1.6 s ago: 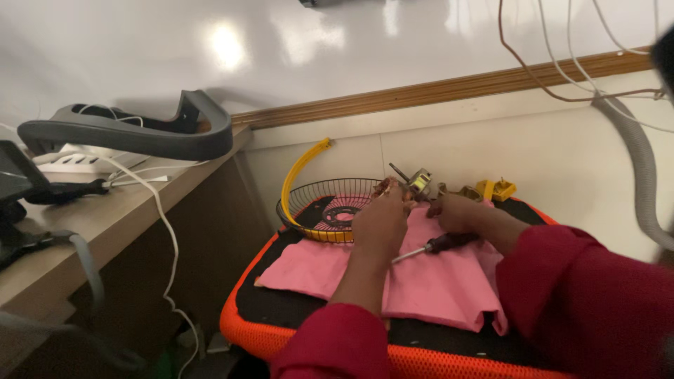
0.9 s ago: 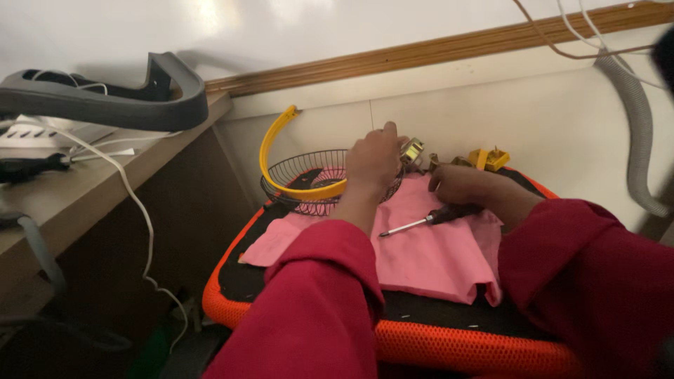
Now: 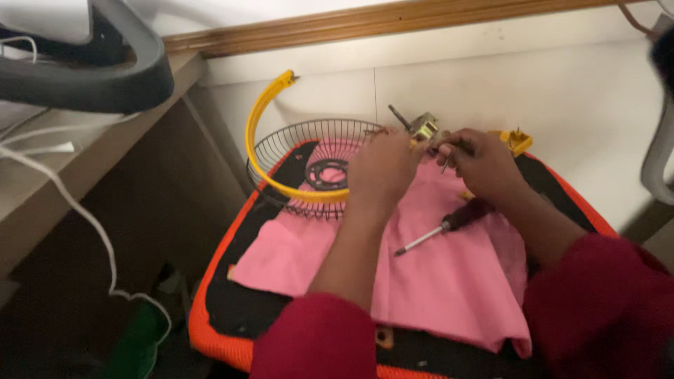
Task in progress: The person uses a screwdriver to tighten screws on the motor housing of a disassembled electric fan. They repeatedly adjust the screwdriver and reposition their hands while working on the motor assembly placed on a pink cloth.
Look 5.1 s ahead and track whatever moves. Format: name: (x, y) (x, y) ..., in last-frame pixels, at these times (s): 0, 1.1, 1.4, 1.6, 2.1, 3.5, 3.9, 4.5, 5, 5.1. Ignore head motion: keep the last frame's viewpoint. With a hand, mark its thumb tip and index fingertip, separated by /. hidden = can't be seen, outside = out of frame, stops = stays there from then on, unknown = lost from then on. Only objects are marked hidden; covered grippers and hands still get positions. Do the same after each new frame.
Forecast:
curved yellow plastic rim strip: (258, 172) (246, 151) (246, 173) (245, 172) (245, 176) (247, 183) stops
long silver screw: (445, 165) (431, 165) (416, 157) (400, 151) (397, 160) (399, 167) stops
left hand: (421, 145)/(402, 151) (387, 135)/(374, 145) (400, 160)/(384, 166) (396, 160)/(384, 167) (398, 157)/(386, 171) (399, 165)/(389, 174) (401, 164)/(387, 176) (402, 170)/(387, 175) stops
right hand: (447, 151)/(443, 150) (444, 162)/(441, 156) (431, 152)/(427, 151) (414, 146)/(410, 144) (408, 152)/(404, 148) (403, 165)/(397, 164) (401, 161)/(396, 166) (394, 154)/(395, 159) (396, 163)/(397, 170) (395, 160)/(398, 171)

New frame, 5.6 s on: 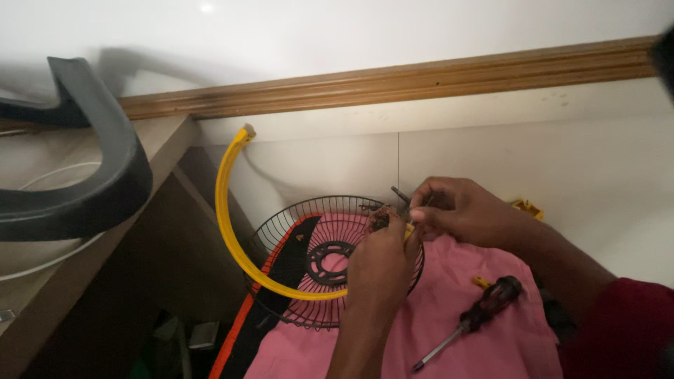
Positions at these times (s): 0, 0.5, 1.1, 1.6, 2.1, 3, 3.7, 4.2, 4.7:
dark-handled screwdriver: (467, 324) (467, 324) (467, 324) (467, 324) (467, 324) (446, 270) (486, 205) (478, 209) (478, 210)
long silver screw: (412, 222) (415, 223) (415, 222) (414, 222) (415, 223) (414, 218) (428, 214) (427, 227) (429, 228)
left hand: (418, 230)/(400, 233) (419, 234)/(402, 234) (419, 232)/(402, 233) (419, 233)/(402, 232) (421, 233)/(404, 235) (420, 228)/(403, 231) (424, 232)/(413, 242) stops
right hand: (415, 212)/(414, 213) (411, 214)/(423, 220) (420, 217)/(418, 220) (418, 212)/(416, 219) (415, 208)/(418, 219) (477, 217)/(467, 215) (548, 194)/(537, 196) (531, 186)/(527, 186) (533, 185)/(529, 185)

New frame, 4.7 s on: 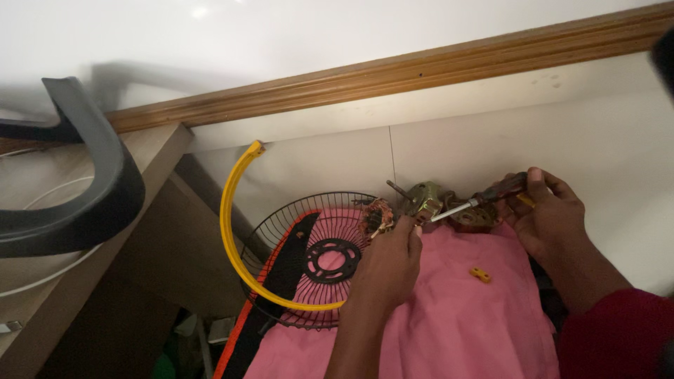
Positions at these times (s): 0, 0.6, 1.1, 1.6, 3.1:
left hand: (417, 230)/(410, 238) (417, 238)/(415, 242) (418, 241)/(413, 246) (417, 245)/(407, 248) (433, 247)/(410, 255)
right hand: (535, 172)/(532, 172) (533, 163)/(523, 161) (518, 167)/(522, 161) (489, 176)/(523, 150) (488, 184)/(513, 164)

